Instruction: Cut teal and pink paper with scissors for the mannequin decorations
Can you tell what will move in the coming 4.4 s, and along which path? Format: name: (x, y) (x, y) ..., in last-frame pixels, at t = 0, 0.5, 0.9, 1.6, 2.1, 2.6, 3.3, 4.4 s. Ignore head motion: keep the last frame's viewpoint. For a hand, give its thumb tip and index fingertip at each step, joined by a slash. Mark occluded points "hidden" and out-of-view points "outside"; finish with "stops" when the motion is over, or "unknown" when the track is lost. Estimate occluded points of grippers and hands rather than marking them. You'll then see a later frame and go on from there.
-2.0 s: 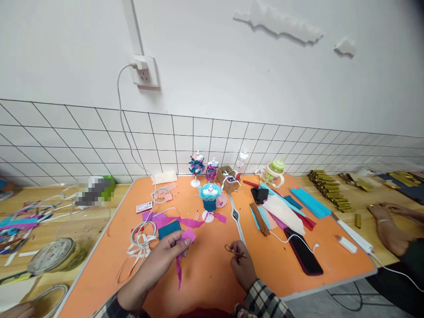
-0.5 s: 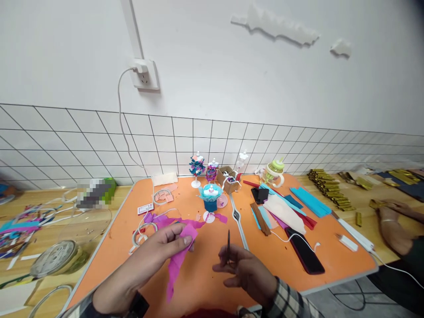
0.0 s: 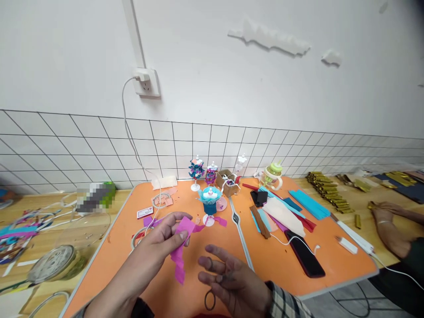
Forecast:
pink paper strip: (181, 242) (184, 238) (188, 236) (186, 244) (188, 249) (188, 251) (188, 251) (191, 252)
small metal scissors: (215, 284) (220, 265) (223, 250) (205, 286) (211, 290) (210, 292) (211, 289) (212, 295)
left hand: (191, 230)/(192, 224) (192, 226)/(190, 234) (195, 227)/(190, 239) (193, 240)/(194, 226) (196, 244)/(194, 225) (196, 244)/(192, 221) (195, 243)/(196, 233) (198, 245)/(195, 253)
right hand: (215, 286)/(207, 253) (220, 270)/(211, 261) (221, 258)/(215, 243) (194, 317)/(197, 298) outside/(200, 303) outside/(200, 309) (197, 313)/(201, 309) outside

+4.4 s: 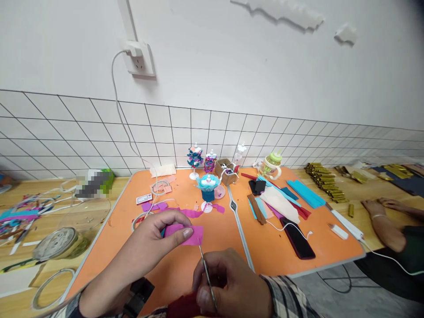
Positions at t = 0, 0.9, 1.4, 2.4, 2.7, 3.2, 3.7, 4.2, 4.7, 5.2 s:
pink paper strip: (187, 235) (187, 235) (188, 236) (187, 236) (185, 236) (187, 237) (186, 238) (187, 239) (186, 240) (186, 244)
left hand: (194, 228)/(190, 236) (194, 228)/(190, 237) (193, 227)/(191, 235) (191, 230)/(191, 236) (190, 230)/(190, 235) (192, 229)/(191, 234) (191, 229)/(190, 236) (191, 233)/(192, 236) (190, 233)/(191, 237) (189, 236)/(193, 243)
right hand: (187, 304)/(195, 296) (190, 296)/(196, 292) (191, 294)/(199, 291) (191, 298)/(200, 296) (191, 300)/(201, 298) (191, 304)/(196, 299) (190, 300)/(197, 297) (190, 308)/(196, 301) (193, 310)/(197, 305) outside/(200, 315)

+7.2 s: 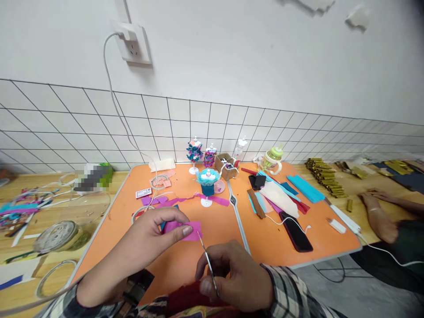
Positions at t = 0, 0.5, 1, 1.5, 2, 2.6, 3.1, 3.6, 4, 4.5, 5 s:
pink paper strip: (185, 231) (181, 223) (178, 221) (178, 221) (178, 220) (178, 220) (179, 222) (179, 225) (180, 228) (181, 230) (181, 224)
small metal scissors: (208, 262) (203, 252) (199, 244) (199, 241) (200, 241) (200, 242) (199, 245) (199, 242) (199, 244) (199, 242) (201, 241)
left hand: (193, 225)/(190, 234) (188, 214)/(183, 225) (184, 212)/(181, 221) (184, 211)/(181, 220) (184, 211)/(182, 219) (186, 212)/(183, 218) (185, 214)/(183, 220) (184, 214)/(183, 222) (186, 215)/(183, 223) stops
right hand: (197, 291)/(197, 285) (185, 282)/(194, 271) (184, 267)/(189, 262) (185, 263)/(190, 261) (184, 260)/(190, 260) (185, 263)/(190, 261) (185, 266)/(192, 264) (185, 267)/(191, 265) (186, 266)/(192, 265) (186, 265)/(193, 264) (186, 262)/(190, 257)

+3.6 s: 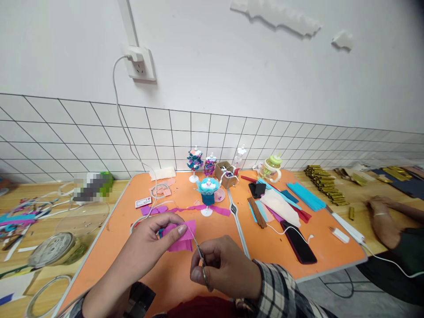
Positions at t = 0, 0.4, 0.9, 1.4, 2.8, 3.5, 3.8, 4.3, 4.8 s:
pink paper strip: (181, 237) (181, 239) (182, 241) (183, 235) (183, 245) (190, 237) (190, 241) (187, 243) (190, 241)
left hand: (186, 225)/(184, 234) (188, 226)/(185, 234) (188, 226)/(186, 235) (190, 224)/(186, 233) (190, 224)/(190, 229) (193, 228)/(193, 232) stops
right hand: (186, 280)/(193, 279) (188, 280)/(193, 279) (187, 279)/(195, 278) (188, 275)/(191, 270) (191, 272)/(191, 268) (194, 282)/(197, 272) (195, 286)/(195, 272) (193, 279)/(198, 274) (194, 282)/(199, 273)

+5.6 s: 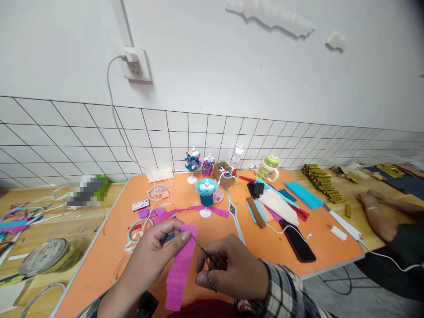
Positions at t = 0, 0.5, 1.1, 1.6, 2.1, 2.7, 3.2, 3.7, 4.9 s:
pink paper strip: (182, 263) (186, 257) (183, 249) (180, 263) (182, 262) (187, 255) (192, 245) (187, 256) (189, 249)

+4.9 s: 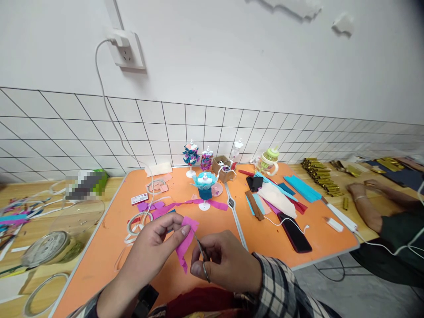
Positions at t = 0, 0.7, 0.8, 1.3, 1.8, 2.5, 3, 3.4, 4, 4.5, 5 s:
pink paper strip: (185, 241) (188, 236) (187, 235) (189, 231) (188, 229) (182, 229) (184, 225) (183, 227) stops
small metal scissors: (201, 249) (201, 246) (200, 245) (200, 247) (199, 242) (198, 240) (198, 236) (196, 237) stops
left hand: (190, 226)/(190, 228) (190, 223)/(191, 227) (189, 224)/(190, 228) (188, 222)/(190, 229) (190, 220)/(189, 228) (185, 212)/(185, 219) (187, 213)/(187, 221) stops
right hand: (192, 272)/(192, 270) (188, 268)/(192, 262) (188, 267)/(191, 262) (186, 269)/(190, 264) (187, 263)/(190, 261) (186, 258)/(188, 256) (184, 260)/(189, 253) (182, 262)/(187, 252) (183, 259)/(188, 255) stops

